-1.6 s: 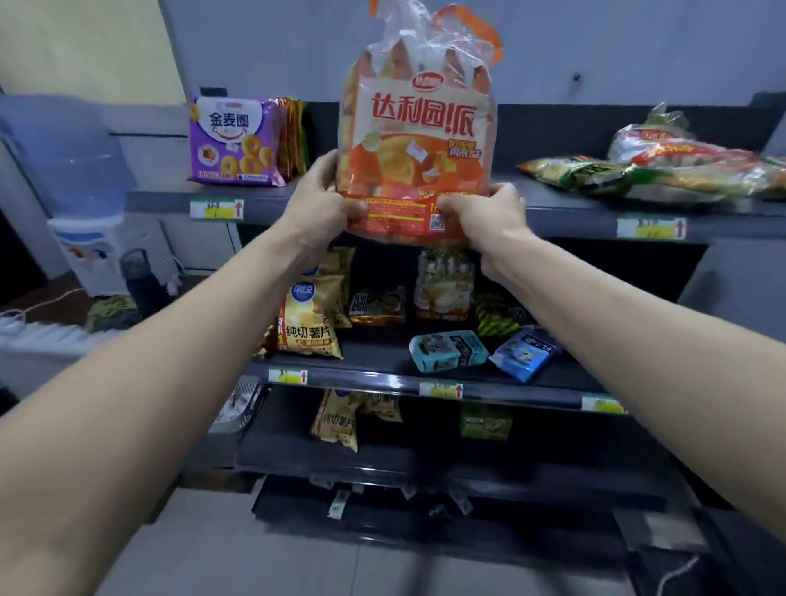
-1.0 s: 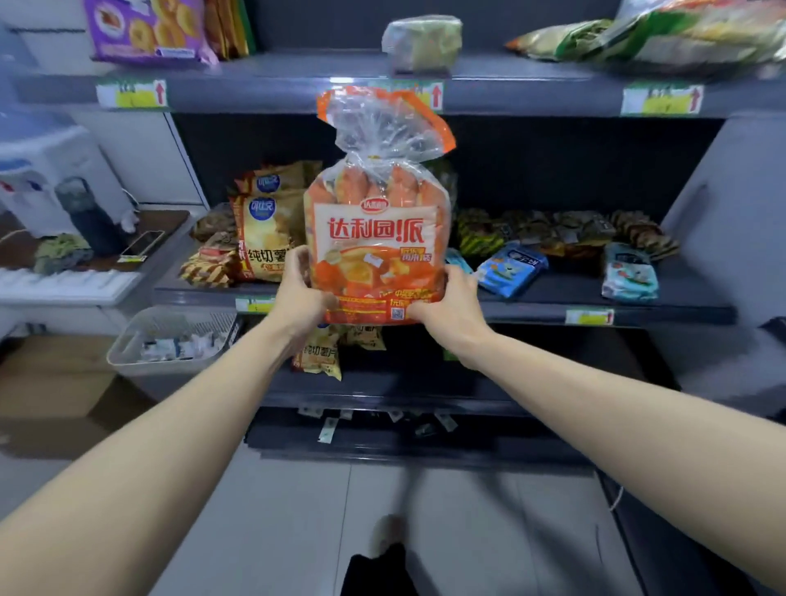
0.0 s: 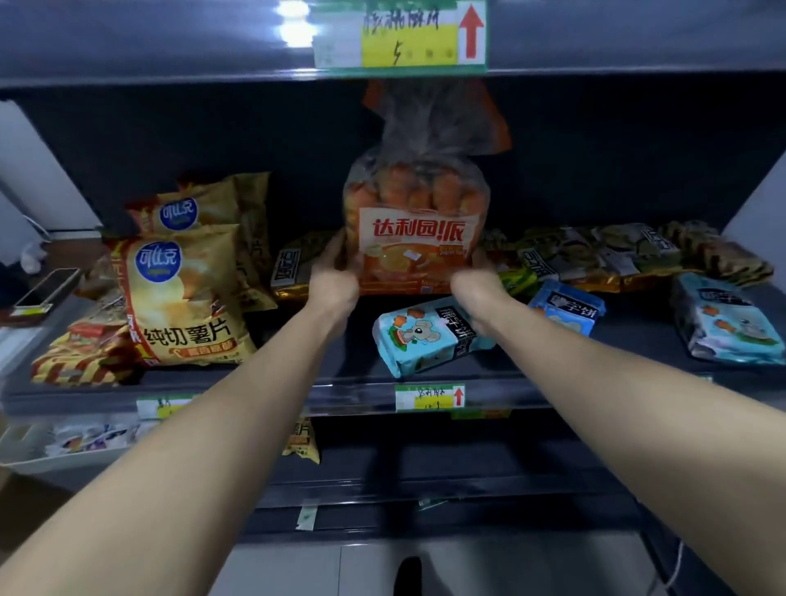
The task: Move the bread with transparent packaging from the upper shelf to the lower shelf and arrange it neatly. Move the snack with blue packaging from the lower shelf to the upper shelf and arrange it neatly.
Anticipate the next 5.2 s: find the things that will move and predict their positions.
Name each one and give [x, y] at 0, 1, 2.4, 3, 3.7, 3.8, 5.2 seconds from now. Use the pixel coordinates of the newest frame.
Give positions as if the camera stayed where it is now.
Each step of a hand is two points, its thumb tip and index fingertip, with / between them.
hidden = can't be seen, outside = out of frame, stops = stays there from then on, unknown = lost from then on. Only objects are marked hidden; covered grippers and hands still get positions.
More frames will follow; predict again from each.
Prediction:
orange-label clear bag of cakes: [415, 219] [423, 235] [447, 266] stops
left hand: [362, 250]/[351, 230] [382, 280]/[379, 257] unknown
right hand: [439, 272]/[445, 263] [454, 281]/[457, 278] unknown

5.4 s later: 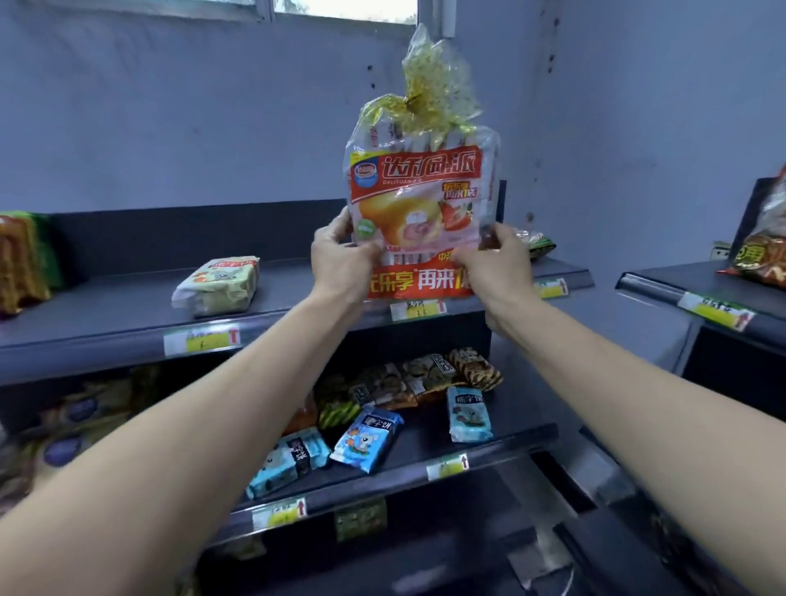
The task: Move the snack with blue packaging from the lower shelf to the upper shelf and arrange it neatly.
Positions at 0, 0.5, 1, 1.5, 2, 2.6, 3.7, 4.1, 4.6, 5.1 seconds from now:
pink-label clear bag of cakes: [419, 205] [345, 331] [245, 453] [243, 421] [286, 416] [309, 412] [266, 422] [286, 431] [286, 430] [276, 430]
left hand: [384, 236]/[371, 209] [302, 400]/[286, 351] [197, 515]/[190, 482] [199, 462]/[192, 434] [243, 443]/[237, 429] [269, 434]/[260, 427] [224, 448]/[219, 443] [248, 456]/[244, 453] [247, 458]/[241, 453] [251, 456]/[237, 459]
right hand: [452, 247]/[461, 230] [408, 391]/[423, 356] [289, 497]/[307, 460] [275, 443]/[278, 417] [302, 441]/[321, 407] [313, 440]/[326, 412] [275, 463]/[291, 431] [288, 459]/[302, 446] [301, 452]/[315, 439] [312, 446]/[324, 434]

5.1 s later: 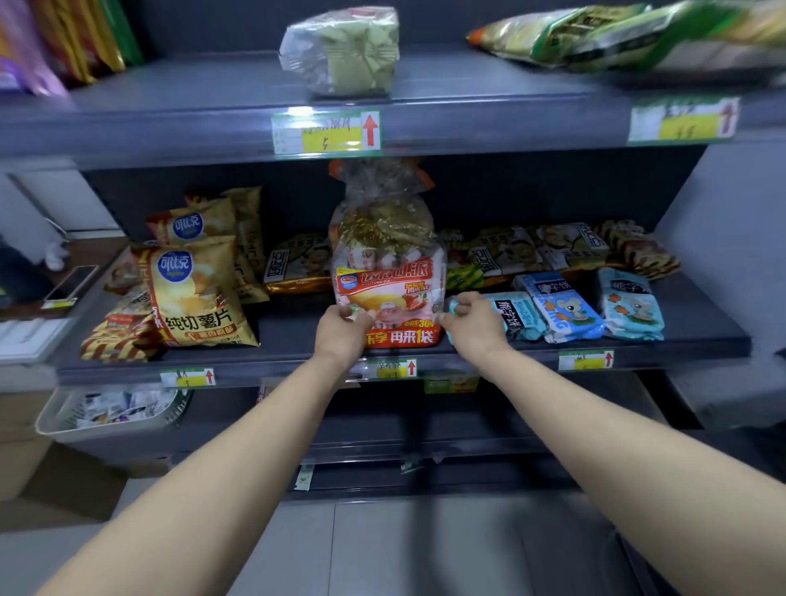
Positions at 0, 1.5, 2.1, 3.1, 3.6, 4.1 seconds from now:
teal koala biscuit pack: [511, 316] [496, 313] [613, 313] outside outside outside
left hand: [371, 308]/[353, 307] [493, 286]/[482, 278] [591, 302]/[598, 301] outside outside outside
right hand: [442, 309]/[455, 298] [513, 332]/[509, 325] [653, 348]/[641, 315] outside outside outside

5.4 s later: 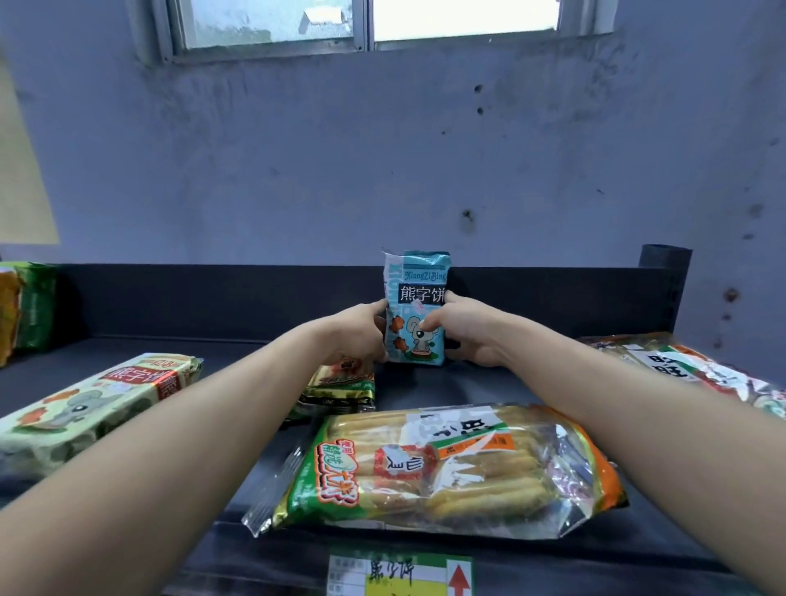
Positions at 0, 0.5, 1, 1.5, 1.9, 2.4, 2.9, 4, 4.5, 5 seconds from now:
blue koala biscuit pack: outside outside outside outside outside outside outside [380, 348] [425, 298] [419, 322]
left hand: [381, 360]/[405, 311] [383, 338]/[386, 298] [220, 572]/[268, 492] outside outside outside outside [265, 460]/[266, 420] [383, 325]/[396, 308] [388, 343]/[390, 325]
right hand: [422, 331]/[417, 307] [451, 313]/[443, 298] [331, 528]/[343, 451] outside outside outside outside [323, 538]/[370, 342] [437, 322]/[440, 289] [435, 344]/[427, 323]

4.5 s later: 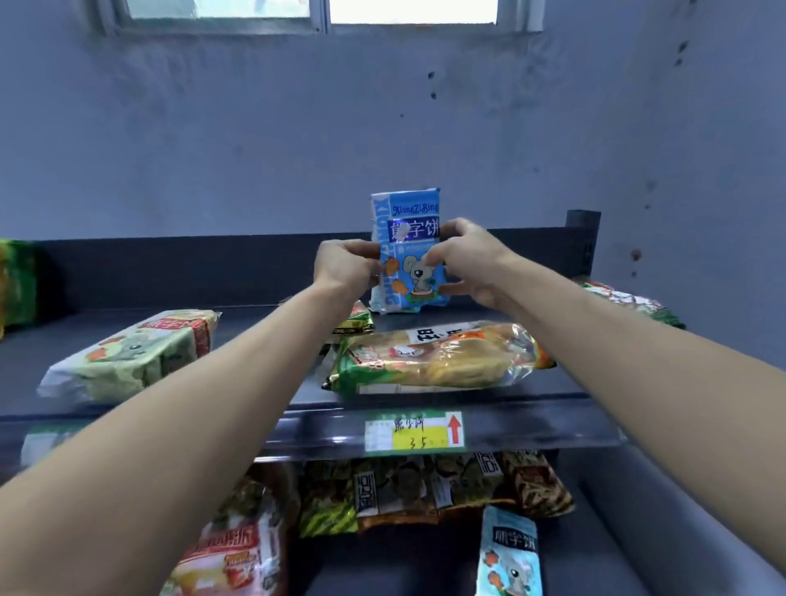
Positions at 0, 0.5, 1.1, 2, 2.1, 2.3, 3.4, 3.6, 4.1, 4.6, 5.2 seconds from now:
blue koala biscuit pack: [409, 251] [401, 273] [396, 291] stops
teal koala biscuit pack: [510, 555] [510, 555] [510, 555] [510, 555] [510, 555] [504, 558] [498, 585] outside [450, 589] [418, 315] [409, 227]
left hand: [381, 269]/[390, 256] [380, 289]/[379, 277] [376, 274]/[379, 250] outside/[502, 573] outside/[498, 571] [506, 584]/[487, 553] outside/[452, 593] outside outside [353, 393]/[350, 345] [389, 241]/[381, 224]
right hand: [425, 262]/[424, 239] [419, 286]/[411, 271] [408, 273]/[407, 245] outside/[576, 583] outside/[569, 582] outside/[550, 572] outside outside outside [450, 423]/[454, 337] [424, 251]/[428, 227]

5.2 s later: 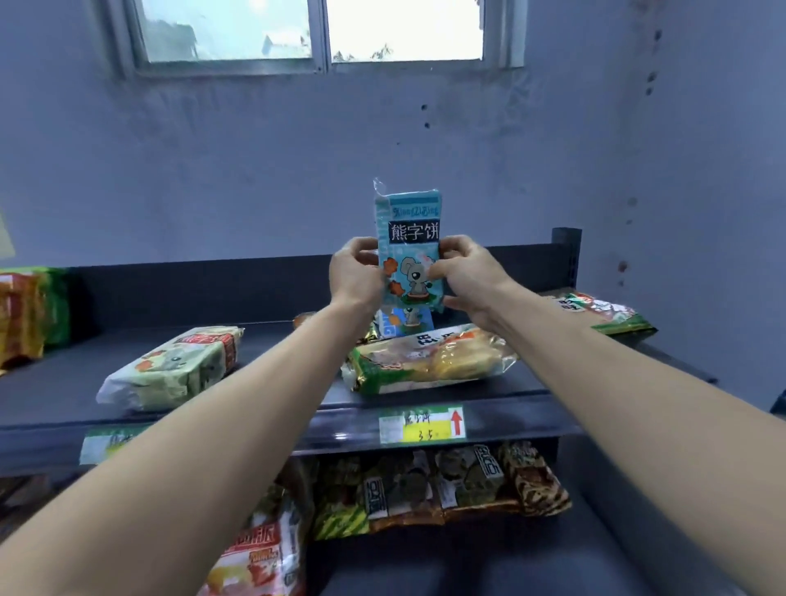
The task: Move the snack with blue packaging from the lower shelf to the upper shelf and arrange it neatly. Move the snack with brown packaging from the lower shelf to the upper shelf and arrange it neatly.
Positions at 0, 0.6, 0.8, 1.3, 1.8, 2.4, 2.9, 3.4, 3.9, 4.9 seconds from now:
teal koala biscuit pack: [410, 248] [406, 295] [409, 298] [410, 287] stops
left hand: [395, 262]/[388, 248] [384, 304]/[384, 296] [387, 302]/[386, 293] [357, 324]/[355, 302] [135, 508]/[160, 449] outside outside outside outside [125, 349]/[133, 363]
right hand: [425, 270]/[428, 249] [416, 307]/[417, 304] [431, 300]/[427, 296] [380, 321]/[383, 291] [195, 498]/[217, 413] outside outside outside outside [177, 362]/[195, 362]

